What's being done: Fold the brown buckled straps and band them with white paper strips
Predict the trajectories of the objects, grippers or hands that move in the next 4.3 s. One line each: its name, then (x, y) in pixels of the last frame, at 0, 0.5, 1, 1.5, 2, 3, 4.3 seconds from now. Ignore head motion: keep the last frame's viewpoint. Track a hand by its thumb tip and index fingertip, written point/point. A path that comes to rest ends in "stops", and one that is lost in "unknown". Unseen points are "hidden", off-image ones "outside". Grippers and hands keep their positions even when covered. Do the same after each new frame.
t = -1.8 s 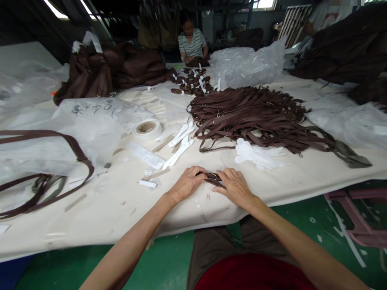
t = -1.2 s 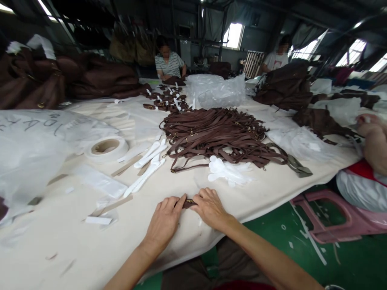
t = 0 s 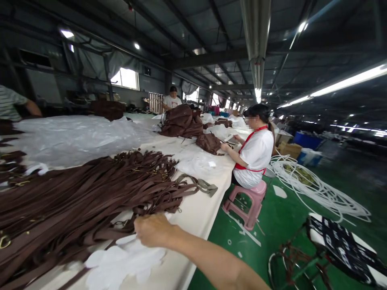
white paper strip: hidden (81, 285) outside outside outside outside outside
right hand: (137, 239)/(135, 235) (95, 286)/(107, 287) outside outside outside outside outside

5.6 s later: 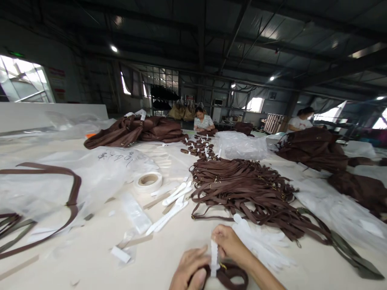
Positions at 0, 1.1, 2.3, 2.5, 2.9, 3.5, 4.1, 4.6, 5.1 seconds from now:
brown buckled strap: hidden hidden (271, 168) (260, 160) (262, 120) (246, 142) (244, 135) (244, 187) (229, 263)
right hand: (209, 229)/(214, 236) (256, 200)/(251, 201) (273, 173)/(273, 173) (264, 163)/(266, 161) (268, 138)/(269, 132) (248, 124)/(255, 126) (238, 107)/(244, 118) (273, 156)/(272, 156) outside/(273, 279)

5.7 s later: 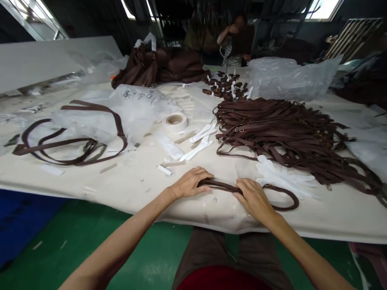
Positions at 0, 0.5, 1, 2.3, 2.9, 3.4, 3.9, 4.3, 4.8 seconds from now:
brown buckled strap: (230, 188) (227, 188) (226, 188) (228, 184) (236, 187) (219, 188) (224, 186) (225, 189) (226, 188)
left hand: (211, 189)/(214, 178) (205, 176)/(208, 180) (208, 183)/(208, 183) (207, 181)/(212, 179) (209, 179)/(212, 180) (211, 180)/(216, 181) (222, 194)/(219, 177) (216, 191)/(220, 184) (213, 191)/(219, 183)
right hand: (235, 192)/(235, 189) (238, 192)/(237, 194) (237, 193)/(237, 194) (259, 193)/(248, 196) (247, 196)/(252, 199) (234, 187)/(234, 189) (232, 186)/(232, 188) (232, 187)/(231, 187) (241, 188)/(236, 186)

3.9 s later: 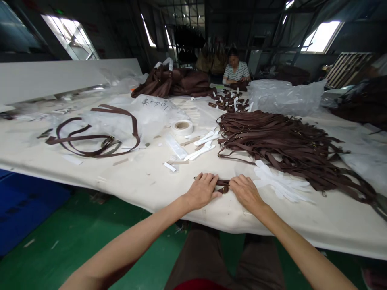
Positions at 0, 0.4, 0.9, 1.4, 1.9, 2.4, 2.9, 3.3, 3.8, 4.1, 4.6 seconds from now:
brown buckled strap: (223, 185) (223, 188) (224, 187) (223, 185) (223, 184) (219, 162) (251, 173) (250, 181) (242, 189) stops
white paper strip: hidden hidden hidden hidden hidden (289, 143) (242, 168) (240, 178) (239, 199) (239, 194) (236, 195)
left hand: (220, 192)/(218, 177) (215, 190)/(219, 184) (212, 189)/(218, 183) (216, 189)/(217, 183) (217, 188)/(218, 183) (217, 168)/(217, 169) (245, 178)/(241, 182) (244, 184)/(239, 187) (232, 193)/(236, 191) (231, 192)/(234, 187) (229, 192)/(233, 189)
right hand: (230, 186)/(231, 189) (230, 186)/(229, 187) (239, 188)/(234, 186) (268, 185)/(265, 183) (268, 184)/(265, 186) (289, 148)/(286, 151) (248, 174)/(249, 180) (243, 185)/(245, 195) (241, 204)/(244, 214) (241, 196)/(241, 199) (238, 190)/(238, 196)

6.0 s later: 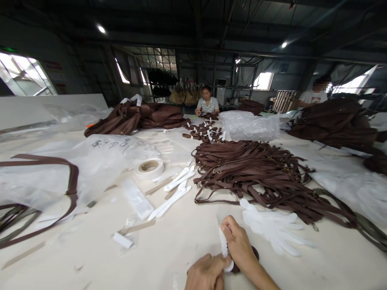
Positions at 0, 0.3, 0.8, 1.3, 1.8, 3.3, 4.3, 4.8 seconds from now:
brown buckled strap: (236, 266) (237, 259) (218, 132) hidden hidden hidden hidden hidden
white paper strip: (225, 248) (226, 243) (221, 128) hidden hidden hidden hidden hidden
brown buckled strap: hidden hidden hidden hidden hidden hidden (233, 207) (234, 130)
left hand: (218, 273)/(233, 266) (225, 270)/(233, 260) (201, 254)/(205, 239) (216, 260)/(219, 258) (223, 267)/(225, 265) (224, 176)/(221, 170) (232, 216)/(229, 210) (240, 93)/(246, 109)
right hand: (224, 224)/(225, 232) (224, 221)/(226, 227) (242, 117)/(239, 121) (274, 182)/(273, 176) (266, 202)/(266, 202) (257, 175)/(250, 169) (243, 214)/(238, 215) (243, 187)/(238, 183)

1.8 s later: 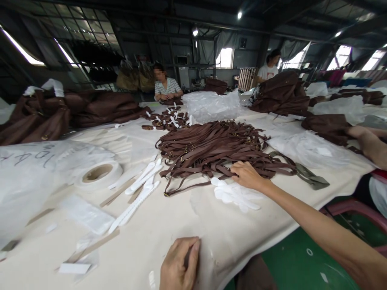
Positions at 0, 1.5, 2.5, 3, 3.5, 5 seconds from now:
brown buckled strap: hidden hidden (203, 191) (176, 113) (179, 74) (166, 95)
left hand: (197, 248)/(200, 245) (190, 164)/(187, 158) (203, 199)/(200, 195) (170, 62)/(185, 85) outside (148, 136)/(153, 120)
right hand: (233, 177)/(233, 177) (223, 155)/(216, 151) (213, 194)/(209, 197) (210, 170)/(206, 167) (202, 133)/(206, 137) (177, 114)/(197, 104)

